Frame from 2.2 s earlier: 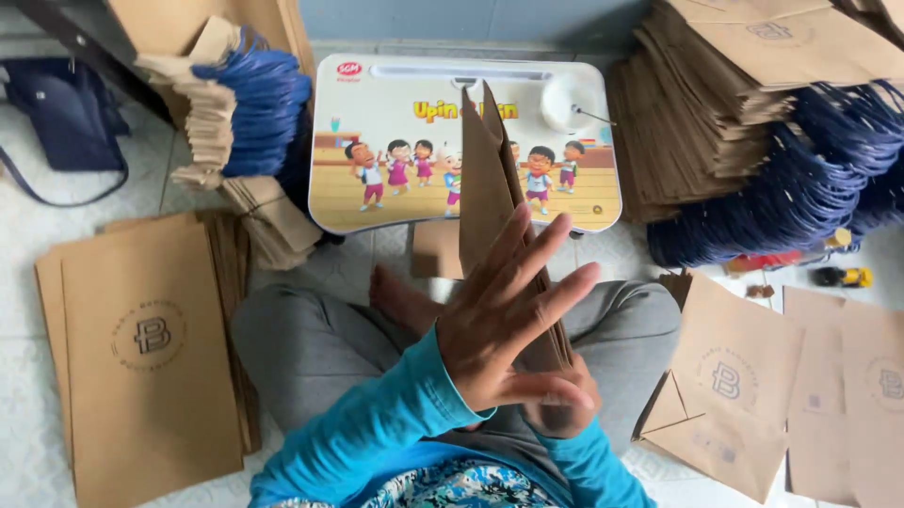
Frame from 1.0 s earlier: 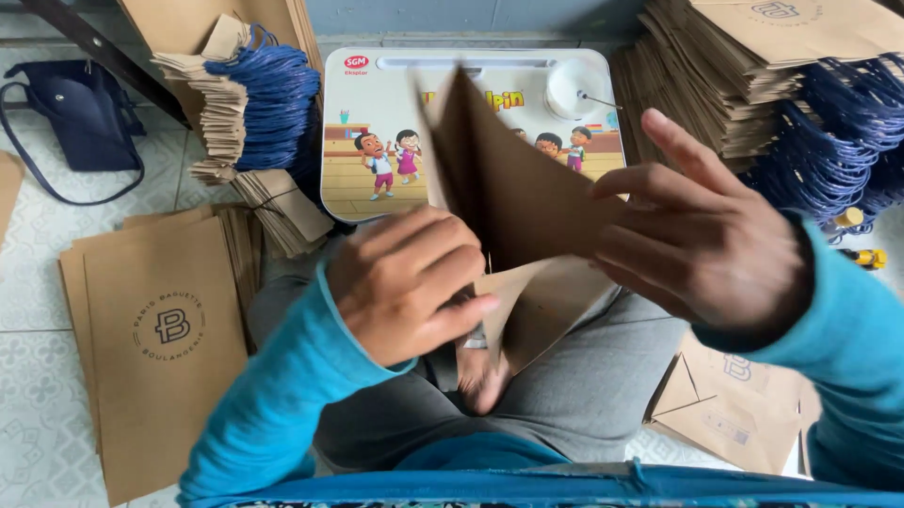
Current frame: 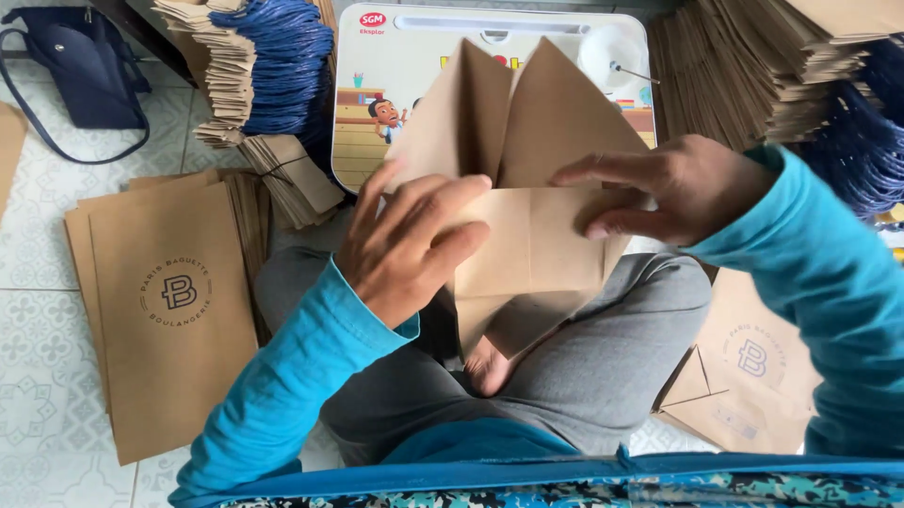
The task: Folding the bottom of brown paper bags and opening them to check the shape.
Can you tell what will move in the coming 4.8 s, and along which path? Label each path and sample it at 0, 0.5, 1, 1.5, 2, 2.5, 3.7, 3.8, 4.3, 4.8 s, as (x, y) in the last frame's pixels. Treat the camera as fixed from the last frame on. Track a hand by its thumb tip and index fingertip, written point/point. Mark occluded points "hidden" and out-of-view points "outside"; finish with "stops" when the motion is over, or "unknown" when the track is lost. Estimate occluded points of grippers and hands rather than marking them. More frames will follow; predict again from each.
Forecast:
brown paper bag with logo: (520, 198) (503, 194) (501, 189) (488, 191) (493, 190) (495, 192) (483, 203) (487, 202) (488, 208) (520, 256)
left hand: (470, 229)/(477, 225) (489, 284)/(496, 254) (483, 274)/(490, 270) (469, 252)/(481, 245) (489, 256)/(498, 265) (496, 284)/(504, 289) (519, 284)/(526, 268) (516, 287)/(525, 267) (529, 285)/(536, 272) (453, 226)/(462, 189)
right hand: (603, 233)/(557, 182) (544, 283)/(542, 232) (532, 286)/(523, 267) (570, 260)/(558, 250) (560, 273)/(536, 249) (556, 235)/(535, 223) (580, 295)/(550, 234) (580, 289)/(555, 222) (556, 284)/(558, 269) (605, 356)/(579, 297)

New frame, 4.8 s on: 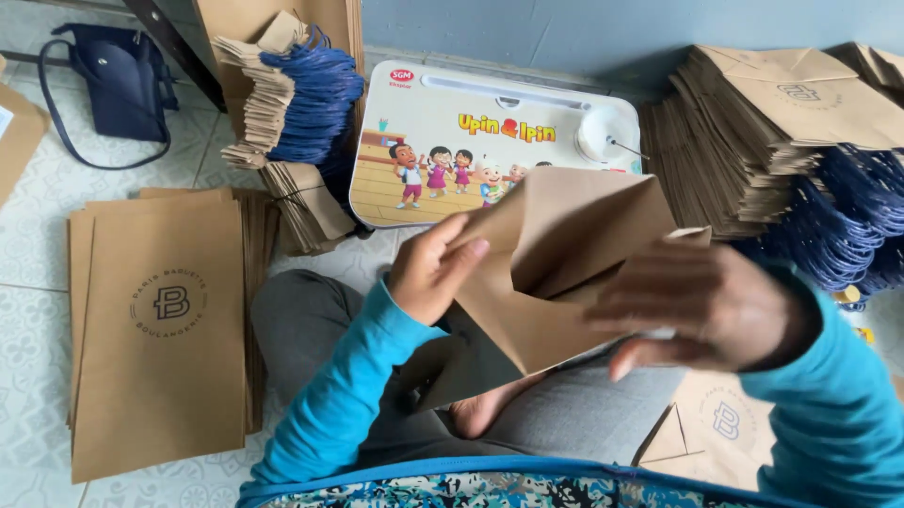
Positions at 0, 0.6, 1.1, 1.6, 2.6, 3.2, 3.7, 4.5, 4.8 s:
brown paper bag with logo: (544, 282) (540, 322) (556, 317) (552, 281) (585, 274) (564, 253) (579, 263) (573, 251) (574, 249)
left hand: (484, 250)/(493, 219) (510, 268)/(533, 255) (450, 219)/(464, 167) (548, 346)/(544, 352) (524, 321)/(512, 310) (537, 352)/(537, 273) (520, 326)/(543, 290) (529, 307)/(535, 295) (518, 280)/(518, 293)
right hand: (617, 379)/(596, 323) (554, 243)/(563, 244) (584, 231)/(580, 224) (582, 203)/(594, 125) (614, 360)/(555, 327) (604, 312)/(574, 267) (592, 363)/(576, 289) (548, 323)/(547, 293) (560, 314)/(545, 305)

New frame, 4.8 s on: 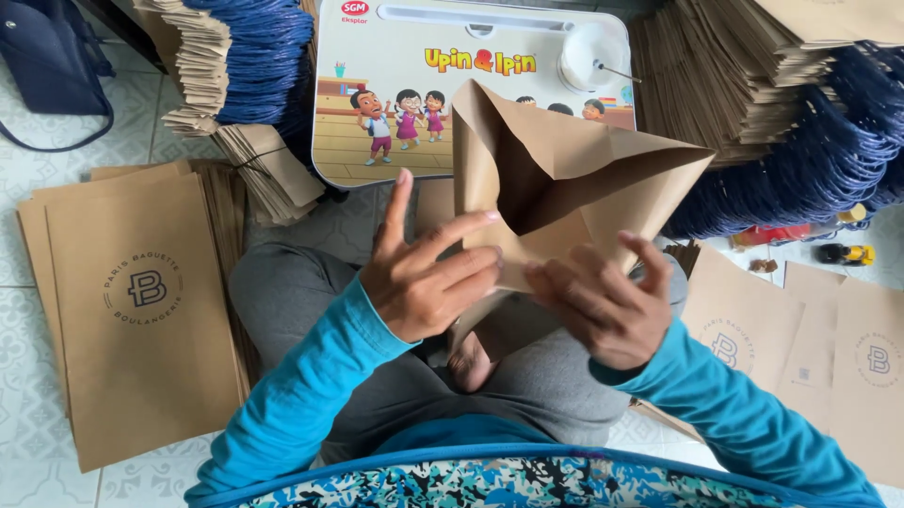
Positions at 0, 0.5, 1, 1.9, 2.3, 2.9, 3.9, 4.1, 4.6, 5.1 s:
brown paper bag with logo: (551, 212) (520, 217) (490, 210) (530, 269) (540, 302) (491, 280) (453, 112) (451, 107) stops
left hand: (491, 252)/(491, 267) (502, 261)/(496, 277) (552, 281)/(545, 250) (440, 242)/(453, 207) (463, 280)/(481, 242) (432, 348)/(446, 293) (381, 164)/(380, 93) (385, 153)/(388, 107) (382, 153)/(391, 130) (378, 136)/(392, 132)
right hand: (541, 282)/(523, 275) (571, 314)/(556, 244) (555, 274)/(555, 255) (576, 247)/(559, 177) (508, 225)/(506, 210) (558, 127)/(530, 137) (522, 153)/(523, 105) (518, 139)/(518, 109) (514, 139)/(506, 117) (523, 135)/(518, 124)

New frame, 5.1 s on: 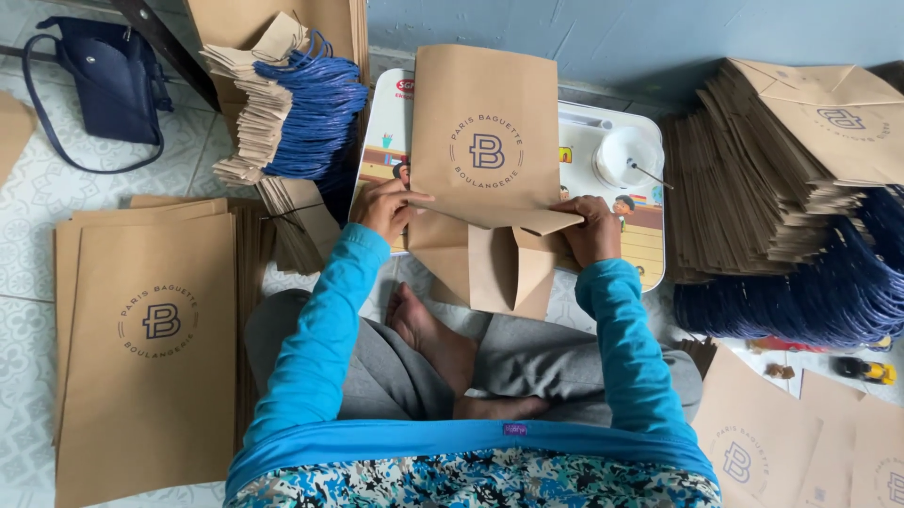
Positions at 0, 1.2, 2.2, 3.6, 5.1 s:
left hand: (416, 203)/(431, 201) (429, 185)/(402, 190) (478, 201)/(472, 166) (473, 204)/(452, 160) (447, 201)/(441, 199)
right hand: (555, 217)/(552, 206) (540, 196)/(567, 170) (485, 204)/(491, 163) (561, 285)/(555, 287) (551, 266)/(546, 204)

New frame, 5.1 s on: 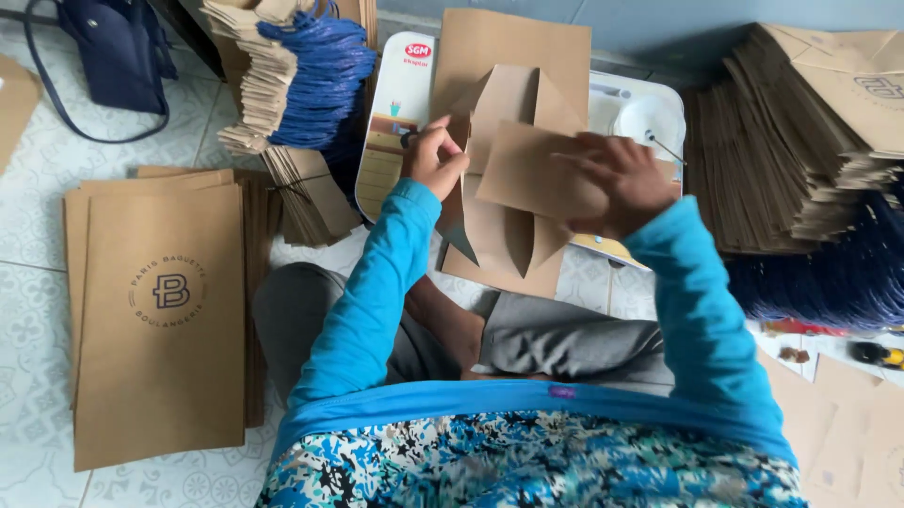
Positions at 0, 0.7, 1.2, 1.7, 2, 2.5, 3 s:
brown cardboard base insert: (551, 172) (517, 177) (516, 176) (509, 183) stops
left hand: (462, 162)/(455, 160) (442, 149)/(449, 127) (453, 160)/(463, 139) (478, 175)/(478, 145) (497, 185)/(481, 147) (498, 183)/(510, 157) (498, 182)/(508, 159)
right hand: (567, 228)/(563, 162) (496, 225)/(481, 167) (495, 227)/(481, 165) (528, 230)/(524, 162) (543, 224)/(545, 162) (574, 198)/(584, 175) (578, 199)/(583, 176)

